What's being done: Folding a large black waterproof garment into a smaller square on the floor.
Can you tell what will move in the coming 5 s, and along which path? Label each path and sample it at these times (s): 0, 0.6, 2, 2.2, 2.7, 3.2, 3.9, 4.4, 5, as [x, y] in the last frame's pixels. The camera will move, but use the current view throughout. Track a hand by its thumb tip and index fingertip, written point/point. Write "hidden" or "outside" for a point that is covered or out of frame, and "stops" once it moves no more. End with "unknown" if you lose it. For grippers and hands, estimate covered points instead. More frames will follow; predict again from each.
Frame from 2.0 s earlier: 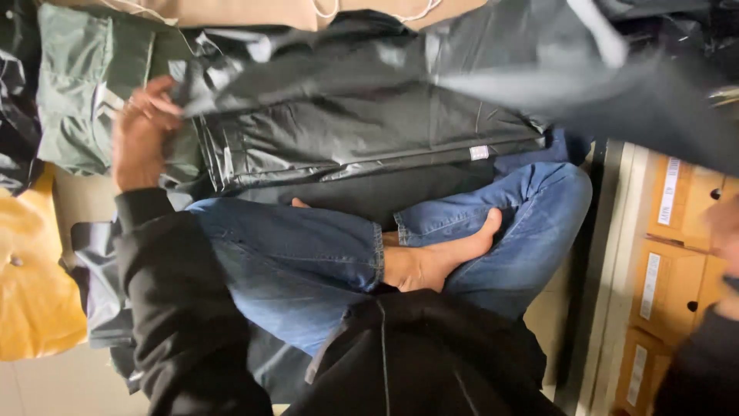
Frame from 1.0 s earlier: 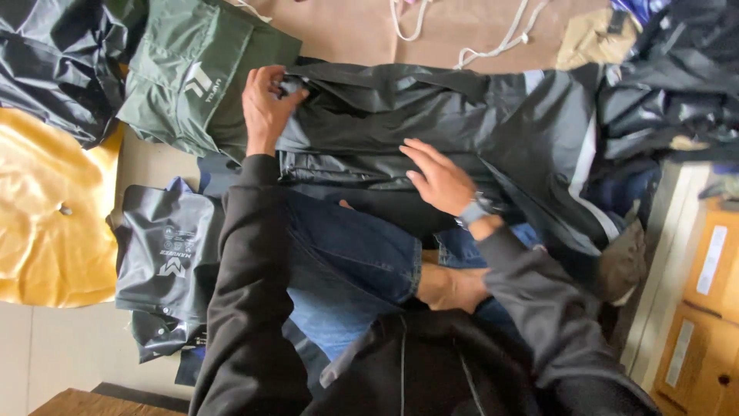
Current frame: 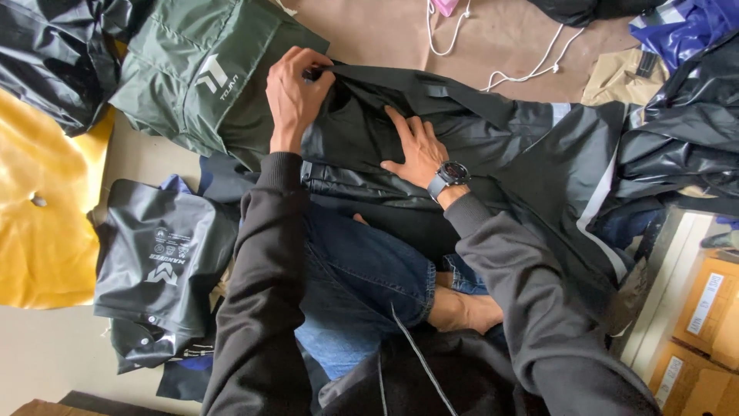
left hand: [328, 74]/[327, 66] [340, 77]/[335, 72] [317, 83]/[312, 73] [328, 91]/[295, 60] [316, 80]/[305, 90] [307, 70]/[279, 63] [331, 60]/[293, 74] [271, 92]/[285, 73] [282, 84]/[274, 76]
right hand: [391, 165]/[390, 107] [383, 162]/[397, 94] [469, 111]/[451, 120] [464, 132]/[448, 141] [460, 141]/[447, 146] [489, 149]/[481, 155] [614, 115]/[625, 122] [609, 112]/[618, 121] [618, 108]/[626, 119]

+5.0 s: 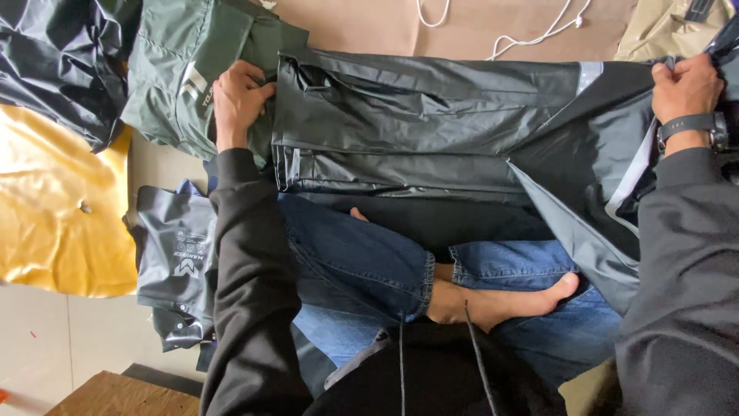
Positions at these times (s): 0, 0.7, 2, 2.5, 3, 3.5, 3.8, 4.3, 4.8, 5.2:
black waterproof garment with reflective stripe: [462, 127] [458, 127] [444, 120] [450, 121] [449, 117] [453, 129] [454, 133] [451, 131] [440, 131] [450, 127]
left hand: [271, 88]/[262, 82] [296, 72]/[280, 55] [281, 60]/[262, 49] [308, 105]/[318, 84] [284, 71]/[264, 64] [274, 62]/[269, 77] [313, 91]/[288, 71] [281, 53]/[263, 73] [362, 110]/[342, 68] [372, 112]/[356, 58]
right hand: [662, 64]/[673, 76] [316, 122]/[308, 92] [337, 60]/[333, 49] [326, 68]/[316, 51] [308, 63]/[308, 60] [313, 124]/[301, 98] [312, 155]/[302, 123] [412, 154]/[427, 109] [408, 136]/[434, 90] [525, 191]/[538, 162]

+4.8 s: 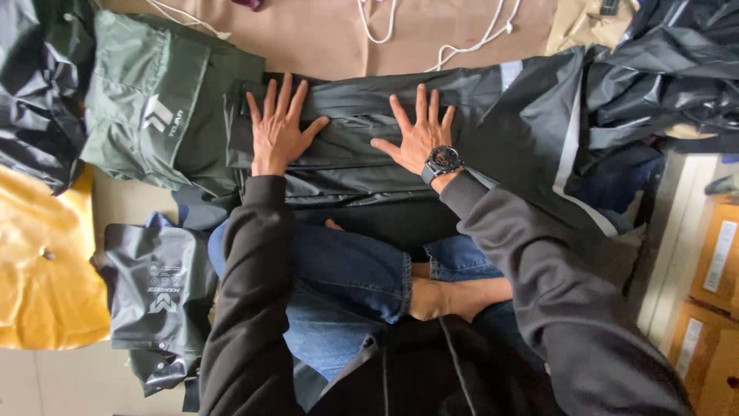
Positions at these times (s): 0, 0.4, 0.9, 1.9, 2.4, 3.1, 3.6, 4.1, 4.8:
black waterproof garment with reflective stripe: [404, 133] [414, 129] [423, 138] [391, 145] [420, 140] [406, 139] [410, 140] [405, 142] [432, 158]
left hand: [327, 120]/[303, 81] [337, 121]/[316, 70] [311, 88]/[300, 67] [220, 92]/[216, 90] [235, 140]/[202, 155] [239, 184]/[221, 191] [332, 135]/[321, 100] [371, 146]/[358, 96] [494, 130]/[498, 102]
right hand: [375, 141]/[395, 95] [486, 181]/[494, 153] [599, 64]/[597, 63] unknown

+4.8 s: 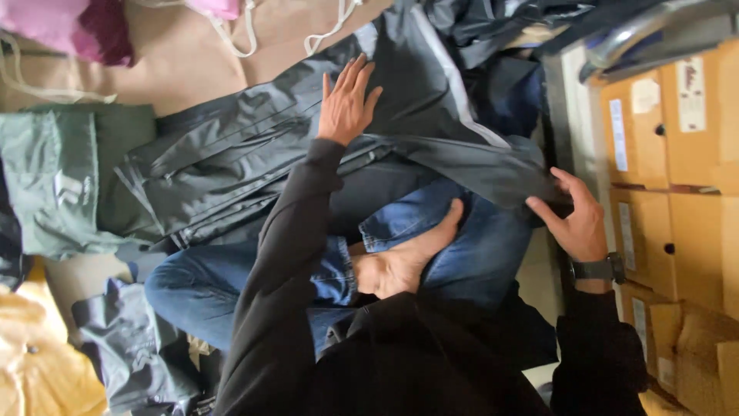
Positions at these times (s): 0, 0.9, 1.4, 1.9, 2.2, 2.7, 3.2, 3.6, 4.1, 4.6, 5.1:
black waterproof garment with reflective stripe: [323, 144] [308, 145] [311, 124] [317, 116] [315, 120] [313, 128] [314, 136] [319, 135] [313, 142] [321, 163] [329, 183]
left hand: [379, 93]/[370, 65] [404, 73]/[397, 32] [409, 80]/[396, 39] [407, 78]/[386, 36] [413, 87]/[393, 41] [418, 99]/[403, 51] [414, 89]/[398, 48] [417, 90]/[400, 49] [417, 80]/[393, 45] [407, 150]/[392, 112] [412, 208]/[414, 174]
right hand: [531, 204]/[553, 170] [484, 192]/[482, 176] [405, 43]/[418, 52] outside/[424, 47] outside/[436, 23] [416, 36]/[429, 58] [406, 70]/[423, 71] [418, 138]/[432, 135] [465, 293]/[465, 289] [493, 355]/[494, 323] [530, 345]/[532, 325]

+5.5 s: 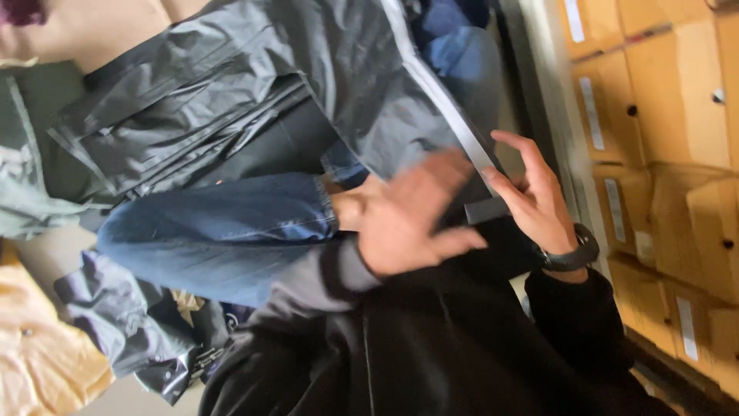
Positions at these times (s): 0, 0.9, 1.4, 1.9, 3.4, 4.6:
black waterproof garment with reflective stripe: [266, 75] [250, 57] [251, 62] [236, 36] [211, 63] [231, 59]
folded green rain jacket with white logo: [32, 144] [32, 144] [32, 144] [32, 144] [32, 144] outside
left hand: [476, 226]/[461, 157] [87, 102]/[104, 109] [112, 117]/[107, 147] [123, 179]/[112, 161] [39, 125]/[47, 133] [108, 173]/[15, 148]
right hand: [485, 168]/[491, 130] [445, 35]/[428, 52] [394, 4]/outside outside [323, 22]/outside [324, 15]/outside

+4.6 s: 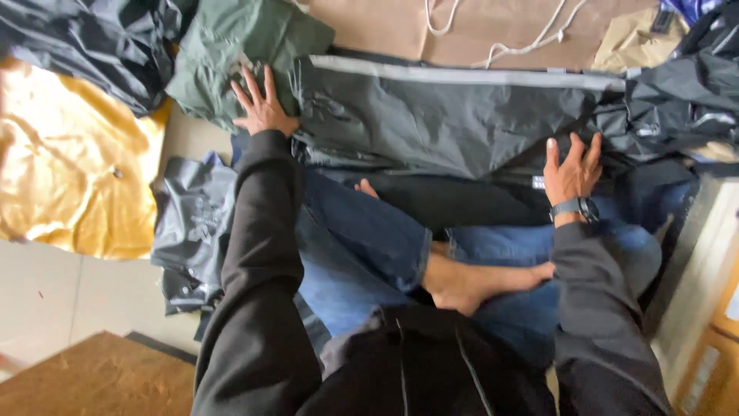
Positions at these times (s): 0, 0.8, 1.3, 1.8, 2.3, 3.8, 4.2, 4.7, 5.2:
black waterproof garment with reflective stripe: [450, 121] [459, 127] [460, 126] [459, 126] [455, 121] [472, 117] [469, 125] [469, 138] [467, 134]
folded green rain jacket with white logo: [240, 64] [249, 57] [247, 54] [222, 18] [241, 19] [211, 35] stops
left hand: [297, 123]/[268, 68] [228, 80]/[230, 98] [226, 75]/[213, 83] [181, 17]/[169, 9] [218, 35]/[177, 19] [296, 62]/[298, 53] [337, 108]/[295, 117] [353, 112]/[329, 117] [343, 112]/[338, 104]
right hand: [550, 148]/[573, 139] [549, 150]/[577, 144] [549, 148]/[577, 143] [551, 149]/[581, 141] [553, 148]/[582, 141] [560, 145]/[590, 140] [569, 152]/[595, 141] [531, 184]/[539, 207] [534, 185]/[533, 206]

